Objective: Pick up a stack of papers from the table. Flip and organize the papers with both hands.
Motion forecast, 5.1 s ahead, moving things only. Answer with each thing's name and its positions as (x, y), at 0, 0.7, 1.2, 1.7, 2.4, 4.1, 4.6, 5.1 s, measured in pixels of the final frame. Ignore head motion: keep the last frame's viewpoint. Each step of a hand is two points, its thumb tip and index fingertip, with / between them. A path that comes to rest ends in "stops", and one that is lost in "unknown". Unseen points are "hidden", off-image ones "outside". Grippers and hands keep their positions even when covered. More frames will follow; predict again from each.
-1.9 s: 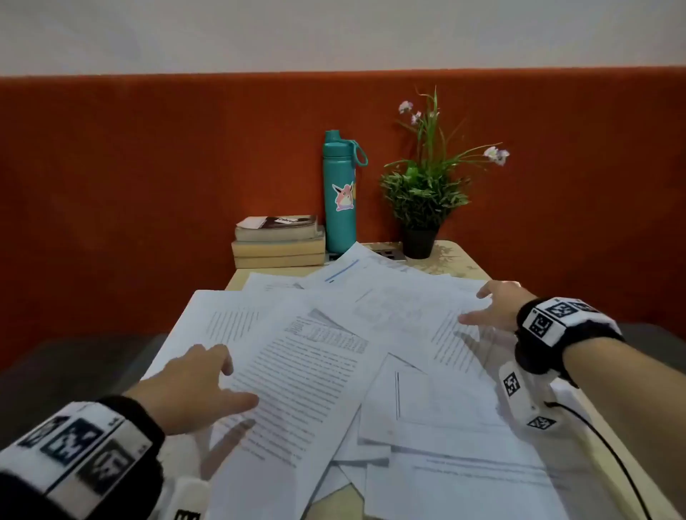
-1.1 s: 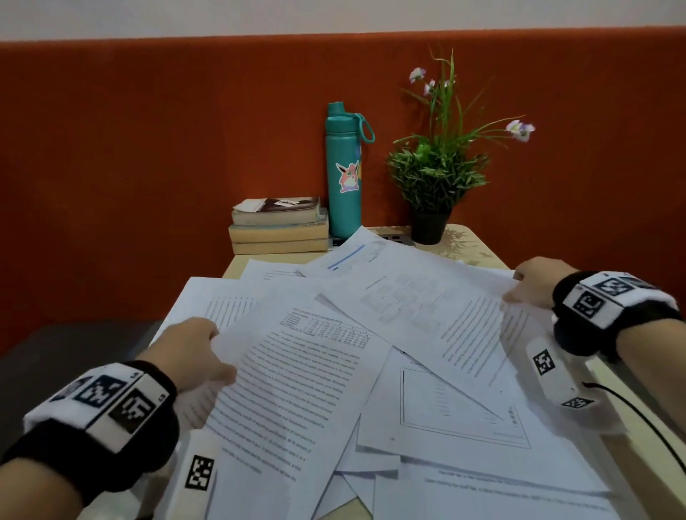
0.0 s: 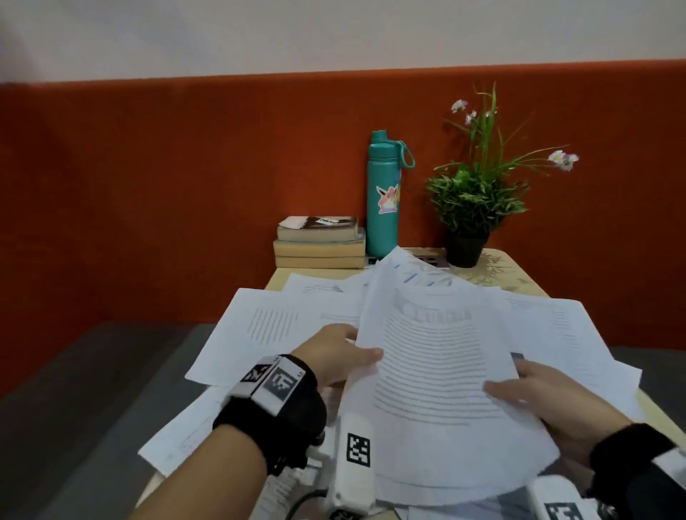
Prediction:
stack of printed papers: (439, 375) (441, 378) (447, 382) (451, 377) (455, 381) hidden hidden hidden
sheet with small table above text: (434, 370) (446, 372) (448, 376) (450, 372) (462, 371) hidden hidden hidden
table of contents sheet: (268, 330) (270, 314) (257, 289) (308, 358) (342, 393) hidden hidden hidden
left hand: (374, 344)/(363, 342) (283, 361)/(282, 352) (227, 254)/(240, 258) (241, 294)/(241, 309) (307, 350)/(296, 334) unknown
right hand: (482, 384)/(463, 369) (502, 400)/(485, 386) (503, 400)/(490, 390) stops

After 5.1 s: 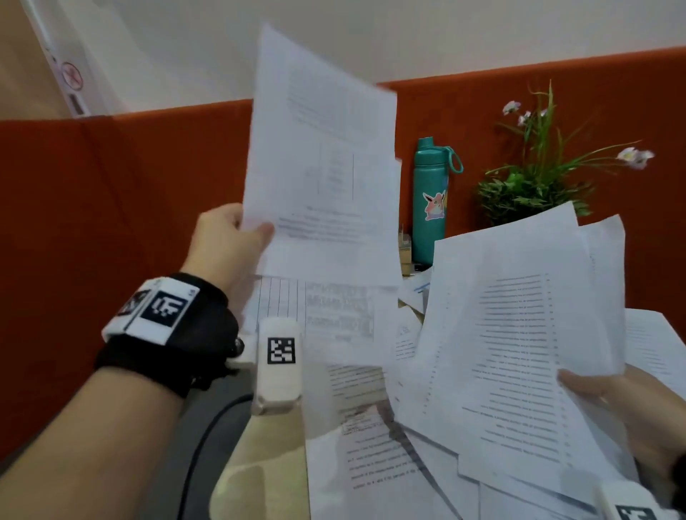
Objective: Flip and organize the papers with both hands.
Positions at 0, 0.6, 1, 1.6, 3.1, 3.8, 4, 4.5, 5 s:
stack of printed papers: hidden (462, 302) (414, 343) (362, 374) (387, 378) (379, 376) (375, 379) (378, 375) (381, 378)
sheets with box diagram and grid: hidden (439, 280) (403, 305) (355, 338) hidden hidden hidden hidden hidden
sheet with dark-banded figure: hidden hidden hidden (538, 387) (387, 372) (379, 376) (377, 379) (381, 375) (383, 379)
sheet of dense text: hidden hidden hidden hidden (528, 337) (563, 366) (571, 379) (572, 376) (575, 348)

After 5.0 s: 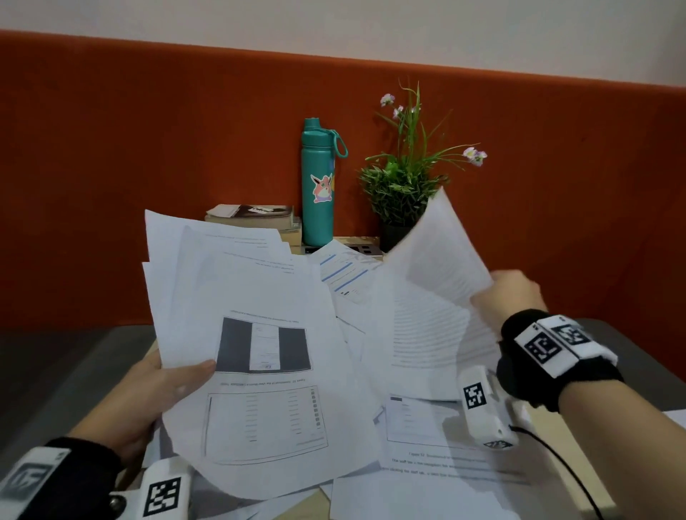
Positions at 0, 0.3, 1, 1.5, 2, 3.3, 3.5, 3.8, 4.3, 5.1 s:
stack of printed papers: (263, 359) (259, 368) (257, 285) (383, 266) (379, 308) (366, 269) (367, 276) (373, 278) (362, 273) (323, 321)
sheet of dense text: (434, 311) (386, 205) (259, 285) (381, 267) (373, 309) (364, 274) (366, 276) (371, 283) hidden hidden
sheets with text and two tables: hidden hidden hidden (247, 406) (256, 345) (182, 97) (157, 82) (247, 238) (303, 287) (202, 164)
left hand: (226, 380)/(227, 343) (219, 362)/(223, 337) (205, 325)/(219, 281) (197, 347)/(145, 386) (274, 377)/(241, 328) (84, 33)/(70, 59) outside/(30, 94) (208, 261)/(197, 258) (260, 321)/(263, 309) (153, 154)/(163, 188)
right hand: (486, 297)/(479, 299) (431, 225)/(434, 221) (313, 287)/(331, 284) (415, 292)/(406, 274) (406, 324)/(401, 306) (399, 288)/(398, 277) (395, 289)/(396, 281) (380, 287)/(375, 277) (388, 254)/(391, 296) (380, 318)/(377, 310)

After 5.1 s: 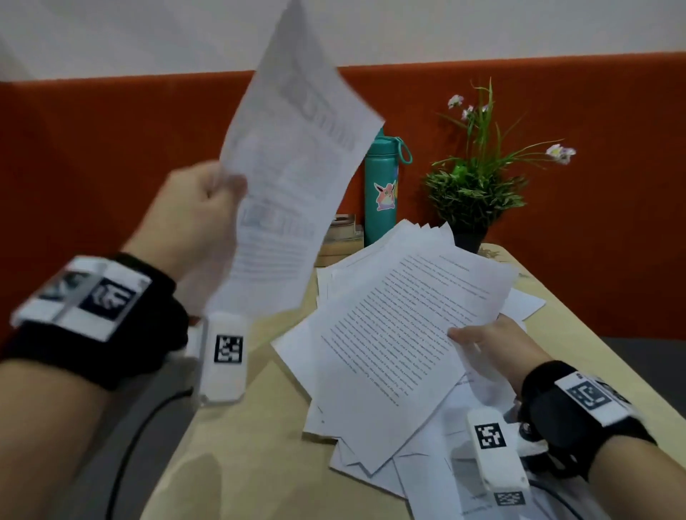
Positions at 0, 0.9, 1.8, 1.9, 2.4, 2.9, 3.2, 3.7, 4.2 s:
stack of printed papers: (391, 332) (380, 317) (329, 310) (311, 317) (310, 331) (306, 330) (314, 337) (316, 341) (331, 353)
sheets with text and two tables: (284, 182) (369, 311) (329, 305) (311, 312) (310, 325) (305, 325) (315, 331) (317, 336) hidden
sheets with gray screenshots: hidden hidden (493, 448) (493, 448) (491, 417) (497, 395) (538, 360) (488, 160) (323, 341)
left hand: (243, 175)/(250, 206) (319, 320)/(323, 296) (297, 321)/(304, 305) (278, 333)/(292, 323) (287, 363)/(301, 345) (280, 353)/(294, 344) (281, 358)/(291, 337) (285, 356)/(293, 337) (291, 318)/(293, 324)
right hand: (453, 333)/(449, 323) (454, 280)/(433, 288) (433, 258)/(423, 288) (468, 294)/(486, 322) (495, 365)/(521, 364) (522, 339)/(531, 346) (581, 282)/(577, 291) (563, 121)/(569, 133) (387, 305)/(390, 302)

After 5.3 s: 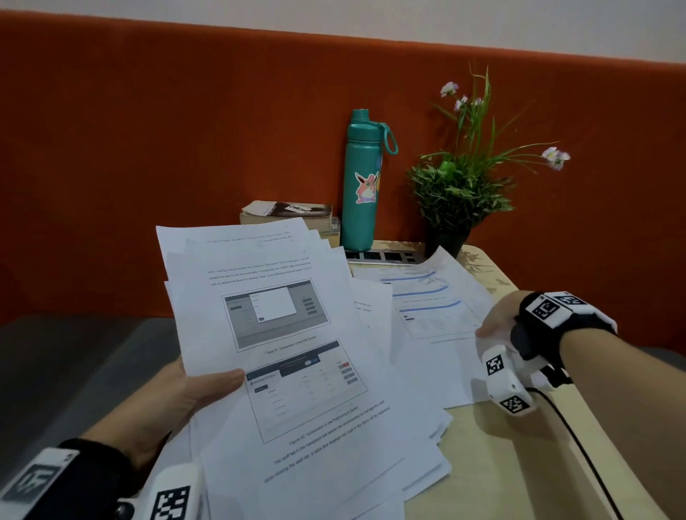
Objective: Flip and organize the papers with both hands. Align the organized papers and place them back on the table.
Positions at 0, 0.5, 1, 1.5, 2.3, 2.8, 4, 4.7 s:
stack of printed papers: (300, 370) (301, 379) (310, 382) (361, 252) (391, 229) (392, 228) (413, 278) (387, 216)
sheets with gray screenshots: (295, 359) (285, 379) hidden hidden hidden hidden hidden hidden
sheet with blue-striped figures: (434, 322) (486, 186) (278, 494) (358, 257) (437, 270) hidden (462, 302) (434, 206)
left hand: (245, 410)/(261, 356) (255, 378)/(253, 335) (267, 319)/(273, 313) (308, 285)/(304, 242) (321, 168)/(281, 121) (290, 171)/(232, 158) (532, 189)/(561, 22) (291, 84)/(289, 88)
right hand: (477, 332)/(492, 339) (561, 178)/(541, 174) (397, 357)/(388, 359) (420, 250)/(416, 241) (533, 98)/(539, 111) (491, 145)/(509, 134) (477, 201)/(463, 206) (508, 235)/(516, 219)

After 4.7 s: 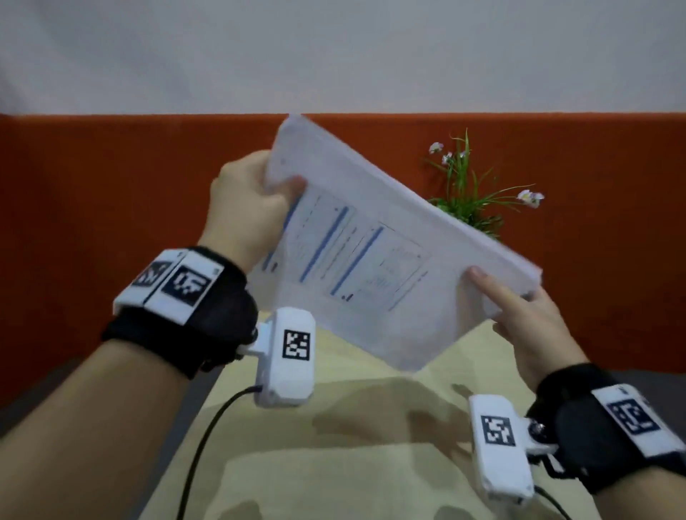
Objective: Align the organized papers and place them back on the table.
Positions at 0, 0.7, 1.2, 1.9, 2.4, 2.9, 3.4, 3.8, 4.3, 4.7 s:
stack of printed papers: (381, 257) (377, 297) (378, 319) (388, 280) (387, 286) (389, 296) (393, 304) (401, 268) (399, 315) (392, 328)
sheet with blue-striped figures: (381, 257) (377, 297) (378, 319) (388, 280) (387, 286) (389, 296) (393, 304) (401, 268) (399, 315) (392, 328)
left hand: (307, 174)/(305, 173) (280, 273)/(276, 270) (299, 324)/(278, 304) (320, 245)/(320, 234) (328, 250)/(308, 232) (314, 262)/(312, 253) (327, 295)/(319, 281) (334, 241)/(340, 236) (302, 294)/(284, 272) (293, 323)/(290, 301)
right hand: (475, 268)/(488, 254) (466, 273)/(471, 265) (450, 313)/(451, 305) (449, 244)/(493, 218) (443, 250)/(448, 232) (457, 256)/(458, 247) (453, 284)/(447, 281) (448, 200)/(499, 122) (496, 289)/(498, 273) (483, 324)/(478, 310)

